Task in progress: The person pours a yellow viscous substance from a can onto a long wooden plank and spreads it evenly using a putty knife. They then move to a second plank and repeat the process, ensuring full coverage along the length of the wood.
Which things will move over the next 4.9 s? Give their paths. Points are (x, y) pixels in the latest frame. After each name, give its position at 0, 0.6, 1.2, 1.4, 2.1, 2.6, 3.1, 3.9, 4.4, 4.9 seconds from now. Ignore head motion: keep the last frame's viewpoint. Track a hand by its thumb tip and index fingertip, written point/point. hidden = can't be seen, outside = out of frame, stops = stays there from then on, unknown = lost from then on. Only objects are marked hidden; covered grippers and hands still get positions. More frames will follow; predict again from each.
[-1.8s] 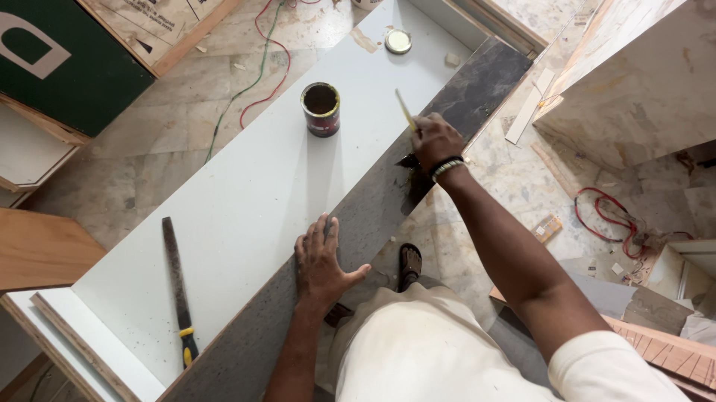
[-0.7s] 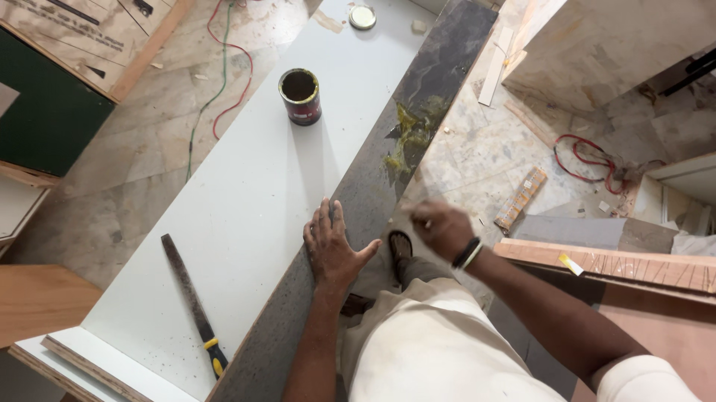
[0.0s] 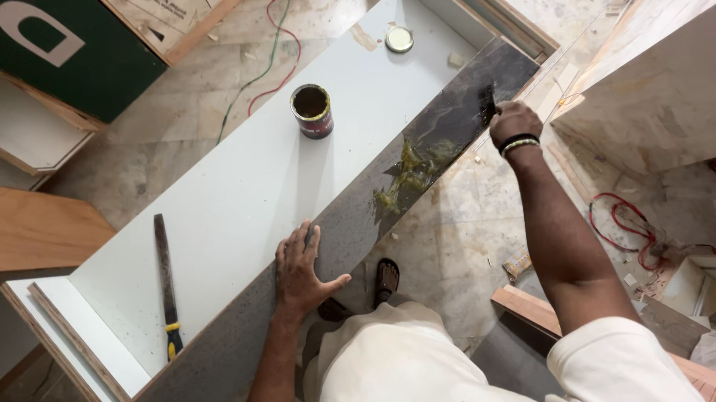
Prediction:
flat glue spreader: (490, 109) (404, 135) (378, 185) (381, 209) (436, 198) (441, 169) (368, 175) (340, 257) (408, 224) (414, 169)
long grey laminate strip: (352, 229) (338, 230) (341, 228) (345, 230) (333, 250) (326, 257) (322, 254) (308, 258) (319, 250) (314, 257)
left hand: (347, 277)/(314, 226) (347, 274)/(314, 224) (347, 273)/(316, 222) (349, 273)/(316, 224) (323, 321)/(279, 256) (308, 334)/(276, 270) (307, 330)/(276, 270) (303, 321)/(269, 262) (313, 316)/(279, 259) (302, 321)/(270, 262)
right hand: (499, 115)/(499, 115) (409, 142)/(411, 150) (387, 201)/(382, 183) (384, 214)/(379, 201) (439, 204)/(436, 194) (448, 177)/(447, 168) (373, 184)/(372, 177) (350, 271)/(344, 255) (409, 220)/(408, 206) (421, 175)/(418, 172)

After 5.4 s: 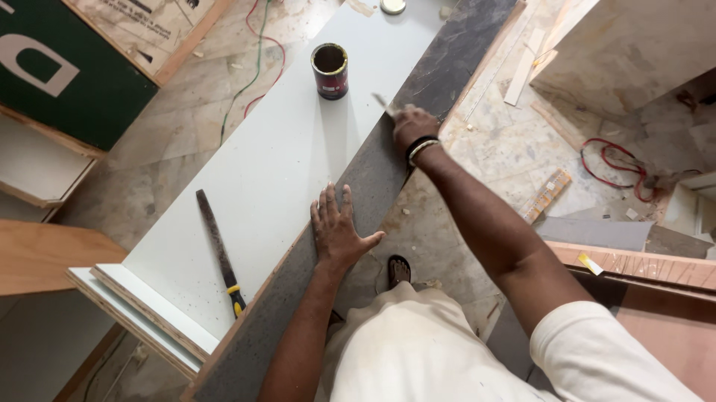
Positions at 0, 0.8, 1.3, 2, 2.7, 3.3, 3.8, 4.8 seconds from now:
flat glue spreader: (392, 112) (390, 201) (472, 119) (419, 116) (393, 146) (402, 222) (457, 124) (395, 165)
long grey laminate strip: (375, 181) (378, 179) (384, 181) (385, 174) (385, 174) (379, 191) (394, 171) (391, 172)
left hand: (381, 237)/(344, 188) (387, 241)/(339, 179) (370, 257)/(338, 201) (372, 259)/(339, 203) (373, 258)/(340, 203) (380, 257)/(341, 205) (372, 270)/(336, 219) (371, 269)/(334, 220)
right hand: (400, 119)/(400, 123) (404, 213)/(397, 204) (473, 124)/(471, 115) (426, 127)/(432, 134) (408, 162)/(399, 147) (417, 233)/(408, 222) (466, 129)/(461, 124) (407, 183)/(398, 170)

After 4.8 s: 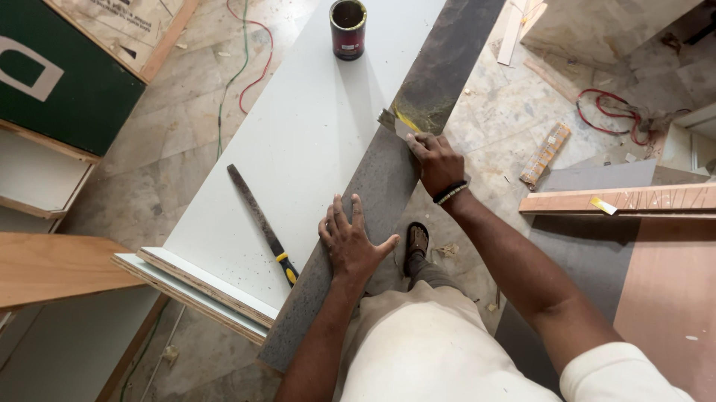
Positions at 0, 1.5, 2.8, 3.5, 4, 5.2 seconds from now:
flat glue spreader: (405, 132) (410, 116) (458, 161) (397, 132) (410, 176) (465, 138)
long grey laminate strip: (403, 140) (430, 116) (430, 149) (422, 127) (433, 142) (464, 130)
left hand: (395, 239)/(352, 196) (400, 266)/(351, 222) (389, 290)/(343, 242) (394, 290)/(349, 243) (396, 292)/(353, 244) (415, 285)/(372, 235)
right hand: (420, 148)/(409, 137) (420, 133)/(418, 127) (464, 170)/(460, 158) (405, 144)/(399, 140) (426, 195)/(415, 180) (475, 142)/(468, 137)

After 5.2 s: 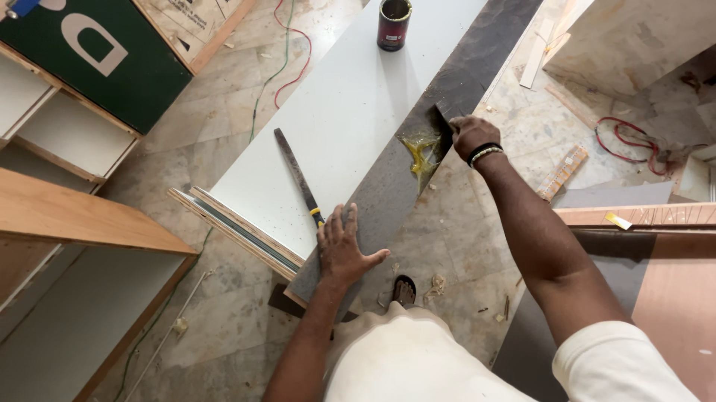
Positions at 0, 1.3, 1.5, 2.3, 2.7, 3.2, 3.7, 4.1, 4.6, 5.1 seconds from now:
flat glue spreader: (446, 126) (404, 195) (420, 222) (421, 136) (379, 149) (371, 190) (389, 255) (446, 165) (400, 142) (350, 148)
long grey laminate strip: (439, 112) (419, 125) (422, 120) (414, 110) (414, 118) (395, 135) (399, 144) (423, 129) (415, 110) (409, 102)
left hand: (387, 255)/(350, 205) (387, 232)/(352, 185) (393, 231)/(354, 182) (360, 270)/(326, 218) (362, 271)/(328, 221) (362, 272)/(326, 222) (366, 277)/(327, 228) (359, 281)/(320, 234) (363, 269)/(323, 224) (351, 258)/(321, 211)
right hand: (454, 129)/(450, 125) (416, 215)/(408, 200) (426, 230)/(419, 220) (428, 145)/(424, 139) (388, 160)/(387, 161) (389, 211)/(378, 193) (399, 260)/(389, 252) (448, 173)/(448, 167) (410, 152)/(407, 153) (359, 153)/(358, 151)

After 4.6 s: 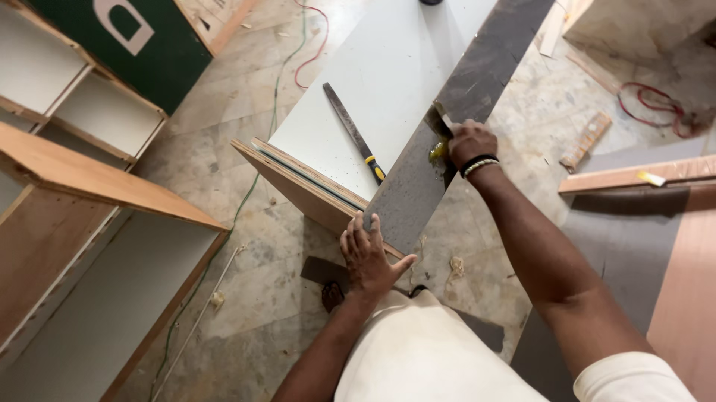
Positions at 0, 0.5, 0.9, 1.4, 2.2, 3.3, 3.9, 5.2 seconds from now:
flat glue spreader: (445, 123) (393, 132) (405, 169) (457, 214) (455, 157) (436, 217) (476, 166) (443, 192)
long grey laminate strip: (470, 87) (461, 79) (462, 94) (457, 110) (477, 123) (459, 121) (456, 113) (468, 139)
left hand: (415, 259)/(372, 214) (401, 248)/(368, 201) (393, 251)/(365, 203) (382, 234)/(368, 205) (389, 215)/(384, 213) (370, 195)/(367, 193) (383, 197)/(374, 198) (399, 197)/(390, 201)
right hand: (457, 133)/(453, 134) (402, 137)/(400, 135) (424, 186)/(415, 172) (457, 210)/(451, 207) (465, 164)/(458, 156) (442, 239)/(438, 223) (476, 165)/(475, 161) (451, 199)/(451, 186)

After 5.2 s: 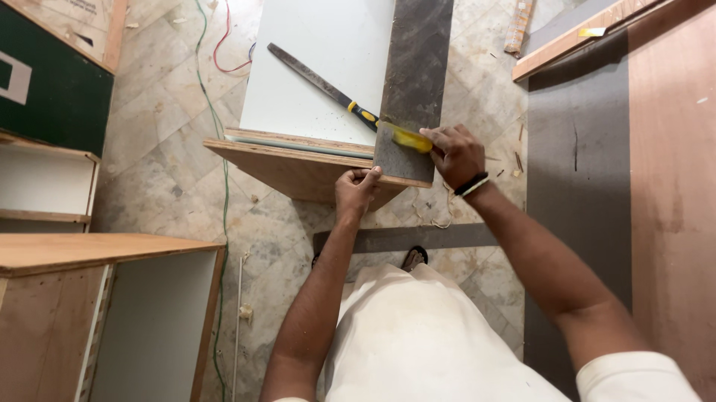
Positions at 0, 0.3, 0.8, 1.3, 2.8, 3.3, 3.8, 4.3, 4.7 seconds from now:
flat glue spreader: (418, 142) (417, 164) (423, 159) (421, 182) (417, 157) (407, 155) (396, 163) (388, 193) (385, 227)
long grey laminate strip: (417, 73) (414, 78) (413, 93) (409, 98) (409, 99) (415, 97) (416, 92) (414, 92) (367, 114)
left hand: (378, 168)/(373, 175) (374, 173)/(369, 176) (373, 191)/(367, 190) (371, 193)/(367, 192) (360, 202)/(386, 205) (369, 195)/(395, 199) (373, 192)/(399, 193) (359, 193)/(392, 189) (319, 218)/(349, 218)
right hand: (429, 144)/(423, 131) (431, 183)/(421, 168) (448, 167)/(437, 160) (429, 183)/(423, 175) (434, 175)/(428, 158) (419, 166)/(413, 156) (404, 170)/(399, 160) (386, 194)/(379, 188) (391, 228)/(378, 218)

